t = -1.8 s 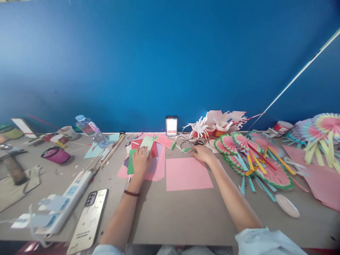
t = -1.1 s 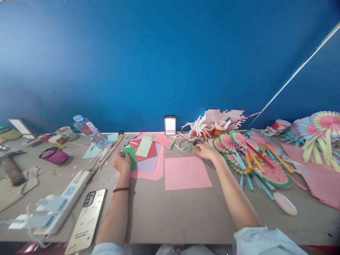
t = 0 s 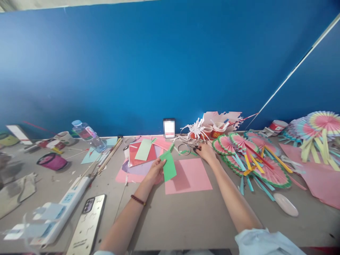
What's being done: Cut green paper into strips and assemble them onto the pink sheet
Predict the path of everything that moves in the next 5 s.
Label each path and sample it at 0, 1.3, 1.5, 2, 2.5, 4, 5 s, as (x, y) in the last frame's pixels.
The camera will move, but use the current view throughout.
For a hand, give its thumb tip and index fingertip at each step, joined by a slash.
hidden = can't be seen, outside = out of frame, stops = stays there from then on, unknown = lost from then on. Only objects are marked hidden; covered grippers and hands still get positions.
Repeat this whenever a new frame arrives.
green paper sheet: (168, 166) (166, 159) stops
black-handled scissors: (195, 147) (190, 169) (188, 174) (186, 179) stops
left hand: (167, 160)/(167, 158) (164, 157)/(161, 160) stops

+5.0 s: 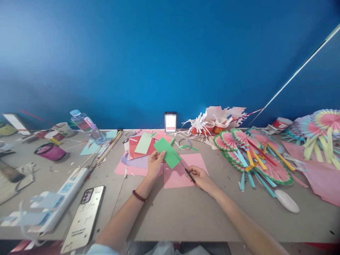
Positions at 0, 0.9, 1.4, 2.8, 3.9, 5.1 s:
left hand: (166, 151)/(163, 155) (166, 151)/(163, 154) (166, 152)/(163, 154) (170, 154)/(167, 156) (170, 154)/(167, 156) (173, 155)/(170, 157)

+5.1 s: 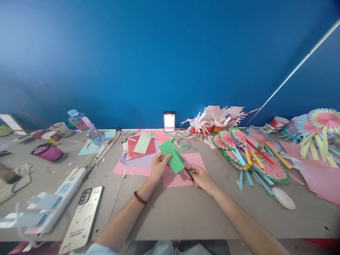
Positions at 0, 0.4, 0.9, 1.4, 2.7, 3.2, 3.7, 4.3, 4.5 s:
green paper sheet: (172, 157) (172, 156) (172, 157) (173, 158) (174, 159) (171, 163) (167, 160) (174, 166) (174, 166)

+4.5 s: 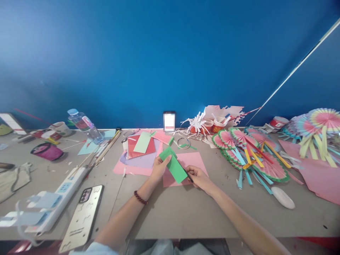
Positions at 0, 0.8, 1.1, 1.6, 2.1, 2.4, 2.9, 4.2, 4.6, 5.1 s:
green paper sheet: (174, 165) (174, 166) (175, 167) (175, 168) (176, 169) (175, 169) (160, 162) (173, 161) (177, 155) (167, 149)
black-handled scissors: (187, 174) (186, 172) (186, 172) (186, 172) (186, 172) (186, 171) (191, 163) (191, 167) (194, 164) (188, 171)
right hand: (182, 173)/(186, 175) (182, 173)/(186, 175) (181, 173)/(186, 175) (182, 172)/(185, 174) (182, 171)/(185, 174) (182, 170)/(186, 174) (185, 167)/(189, 167) (183, 172)/(191, 166) (187, 166)/(193, 163) (182, 171)/(185, 173)

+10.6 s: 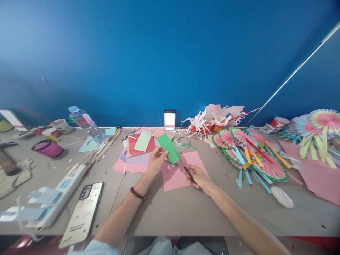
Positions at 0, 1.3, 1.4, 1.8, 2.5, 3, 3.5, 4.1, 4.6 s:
green paper sheet: (168, 149) (170, 153) (170, 153) (169, 153) (171, 154) (172, 154) (173, 156) stops
left hand: (169, 151)/(166, 150) (170, 152)/(168, 156) (171, 152)/(168, 156) (171, 152)/(169, 155) (172, 153)/(171, 156) (173, 154)/(171, 156) (174, 155)/(172, 158) stops

